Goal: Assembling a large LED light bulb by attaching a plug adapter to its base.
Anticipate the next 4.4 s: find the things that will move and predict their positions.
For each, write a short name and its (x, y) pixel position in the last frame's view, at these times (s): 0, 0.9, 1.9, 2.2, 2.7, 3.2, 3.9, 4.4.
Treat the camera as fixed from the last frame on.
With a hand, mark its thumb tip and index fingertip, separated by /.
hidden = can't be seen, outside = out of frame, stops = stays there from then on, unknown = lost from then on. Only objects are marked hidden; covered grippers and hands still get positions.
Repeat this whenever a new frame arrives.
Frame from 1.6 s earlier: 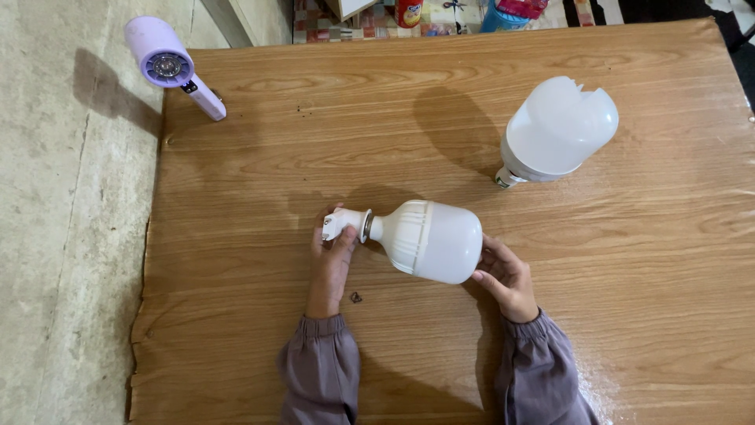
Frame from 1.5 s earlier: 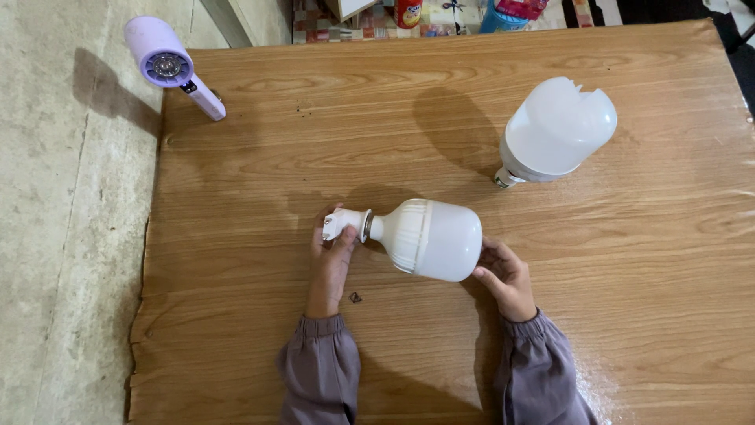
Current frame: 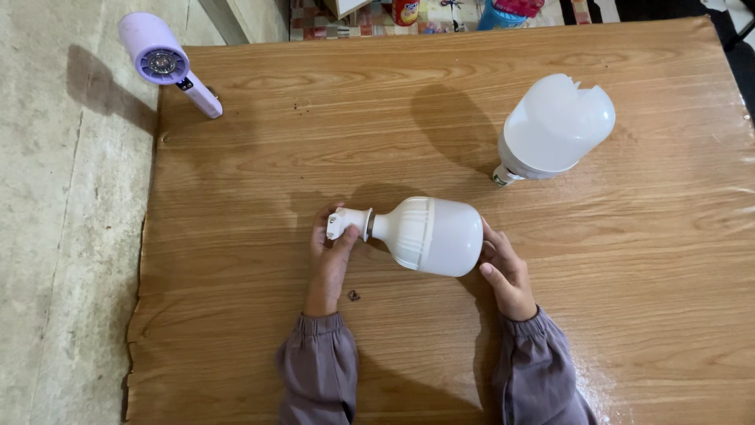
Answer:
left hand: (354, 227)/(343, 204) (358, 231)/(342, 206) (359, 229)/(344, 205) (359, 228)/(344, 206) (357, 228)/(344, 205) (352, 227)/(342, 205) (357, 232)/(342, 207) (366, 237)/(349, 210)
right hand: (480, 266)/(479, 221) (477, 265)/(476, 235) (476, 259)/(484, 229) (476, 262)/(489, 231) (473, 272)/(485, 230) (467, 278)/(481, 227) (470, 277)/(482, 224) (485, 267)/(485, 234)

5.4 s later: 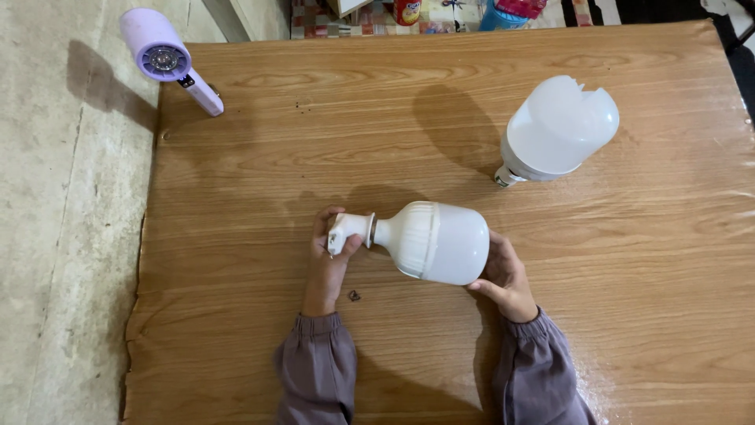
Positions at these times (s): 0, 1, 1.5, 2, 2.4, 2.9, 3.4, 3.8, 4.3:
intact white LED bulb: (436, 242) (423, 256) (418, 266) (434, 254) (415, 275) (414, 272) (415, 268) (408, 275) (404, 280)
white plug adapter: (353, 230) (341, 226) (344, 224) (351, 236) (346, 222) (347, 222) (344, 226) (339, 224) (334, 229)
left hand: (358, 235)/(341, 208) (344, 233)/(333, 202) (346, 232)/(332, 202) (359, 243)/(346, 216) (344, 227)/(346, 207) (348, 227)/(342, 204) (346, 230)/(341, 204) (339, 225)/(339, 202) (344, 223)/(340, 210)
right hand: (469, 284)/(480, 230) (456, 289)/(472, 236) (448, 314)/(465, 249) (486, 274)/(489, 218) (447, 320)/(471, 275) (411, 322)/(446, 275) (421, 342)/(473, 243) (417, 310)/(446, 286) (412, 314)/(426, 291)

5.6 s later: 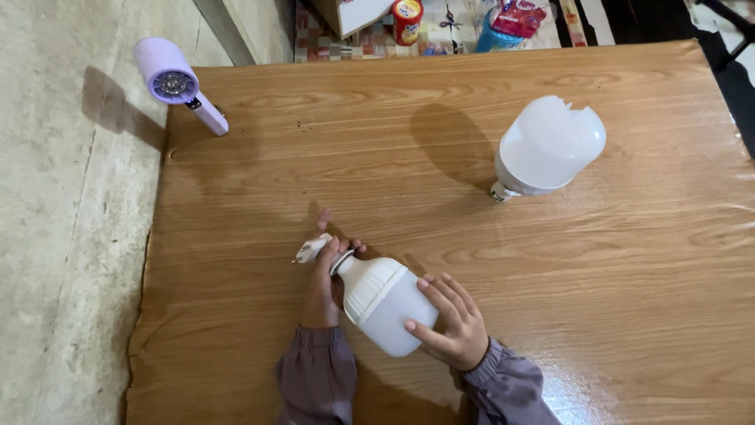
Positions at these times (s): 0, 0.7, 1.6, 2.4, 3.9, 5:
intact white LED bulb: (389, 305) (389, 303) (394, 301) (402, 308) (468, 291) (468, 302)
white plug adapter: (321, 249) (323, 250) (322, 251) (332, 248) (404, 240) (414, 247)
left hand: (335, 238)/(328, 210) (318, 243)/(336, 213) (342, 253)/(353, 250) (342, 254)/(365, 253) (409, 260)/(400, 232) (408, 260)/(412, 244)
right hand: (411, 331)/(406, 321) (413, 322)/(402, 331) (403, 338)/(420, 302) (404, 366)/(436, 302) (458, 344)/(530, 285) (442, 352)/(526, 296)

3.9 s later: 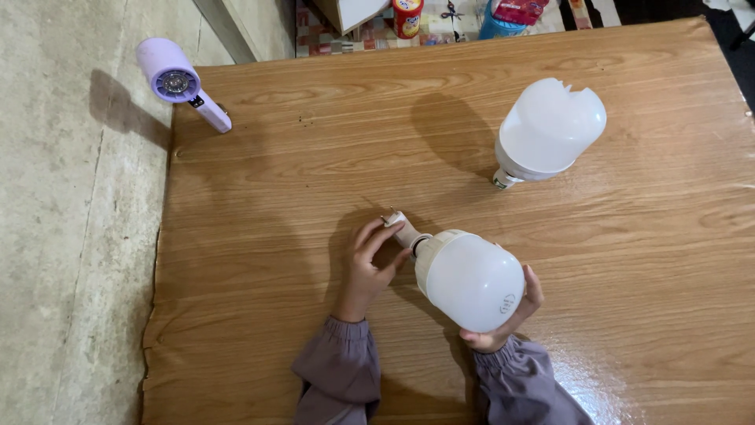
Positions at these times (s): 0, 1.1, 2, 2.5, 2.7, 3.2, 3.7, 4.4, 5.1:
intact white LED bulb: (470, 279) (469, 289) (444, 292) (450, 295) (445, 298) (453, 292) (463, 286) (478, 210) (463, 243)
white plug adapter: (405, 231) (415, 237) (443, 231) (448, 237) (449, 237) (446, 237) (441, 243) (435, 252) hidden
left hand: (410, 250)/(400, 223) (410, 251)/(413, 235) (431, 266)/(431, 226) (434, 266)/(434, 230) (436, 266)/(435, 229) (436, 265)/(430, 233) (437, 268)/(429, 232) (437, 270)/(425, 231) (435, 271)/(426, 247)
right hand: (460, 331)/(531, 270) (445, 339)/(526, 280) (421, 340)/(492, 285) (424, 345)/(505, 288) (422, 345)/(507, 298) (430, 337)/(490, 271) (450, 327)/(514, 261) (453, 273)/(510, 233) (454, 273)/(468, 248)

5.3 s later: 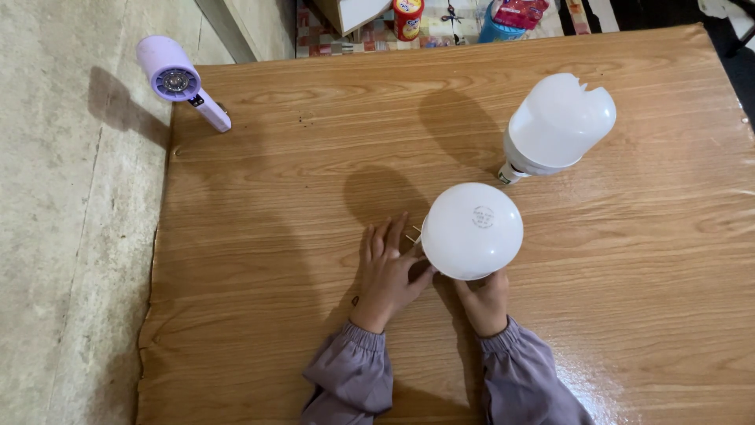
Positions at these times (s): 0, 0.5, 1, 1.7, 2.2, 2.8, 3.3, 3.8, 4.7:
intact white LED bulb: (471, 231) (452, 247) (450, 248) (447, 236) (453, 239) (452, 237) (452, 237) (451, 236) (443, 227)
left hand: (437, 267)/(431, 243) (440, 275)/(414, 221) (440, 277)/(419, 225) (428, 267)/(417, 227) (433, 270)/(422, 235) (433, 266)/(422, 231) (431, 267)/(420, 233) (430, 267)/(419, 234) (434, 268)/(409, 227)
right hand: (454, 272)/(478, 246) (457, 279)/(451, 263) (455, 280)/(447, 266) (452, 276)/(451, 264) (451, 278)/(447, 267) (450, 279)/(446, 267) (450, 279)/(447, 268) (448, 278)/(446, 269) (517, 208)/(568, 191)

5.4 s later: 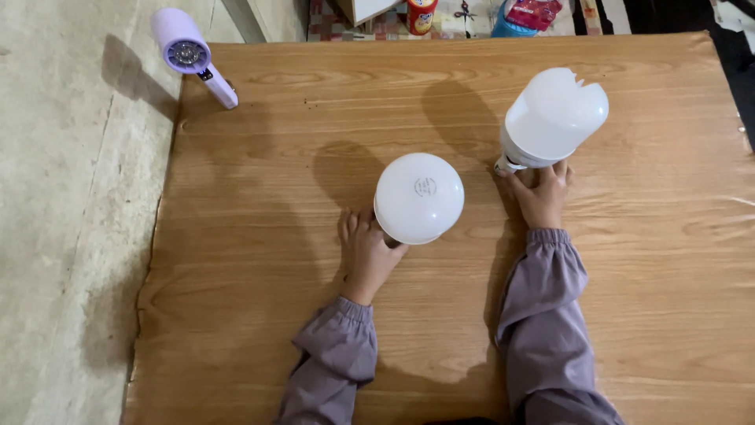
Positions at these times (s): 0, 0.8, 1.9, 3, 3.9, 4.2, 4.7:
intact white LED bulb: (418, 198) (419, 206) (424, 156) (426, 157) (422, 158) (422, 160) (427, 162)
white LED bulb with broken cover: (552, 119) (543, 127) (508, 157) (512, 155) (510, 153) (512, 151) (521, 150)
left hand: (408, 238)/(389, 212) (403, 248)/(394, 219) (412, 209)/(398, 199) (410, 204)/(399, 178) (412, 206)/(392, 163) (412, 207)/(391, 162) (417, 209)/(398, 170)
right hand: (502, 175)/(530, 153) (499, 181)/(519, 163) (475, 209)/(486, 181) (475, 207)/(488, 175) stops

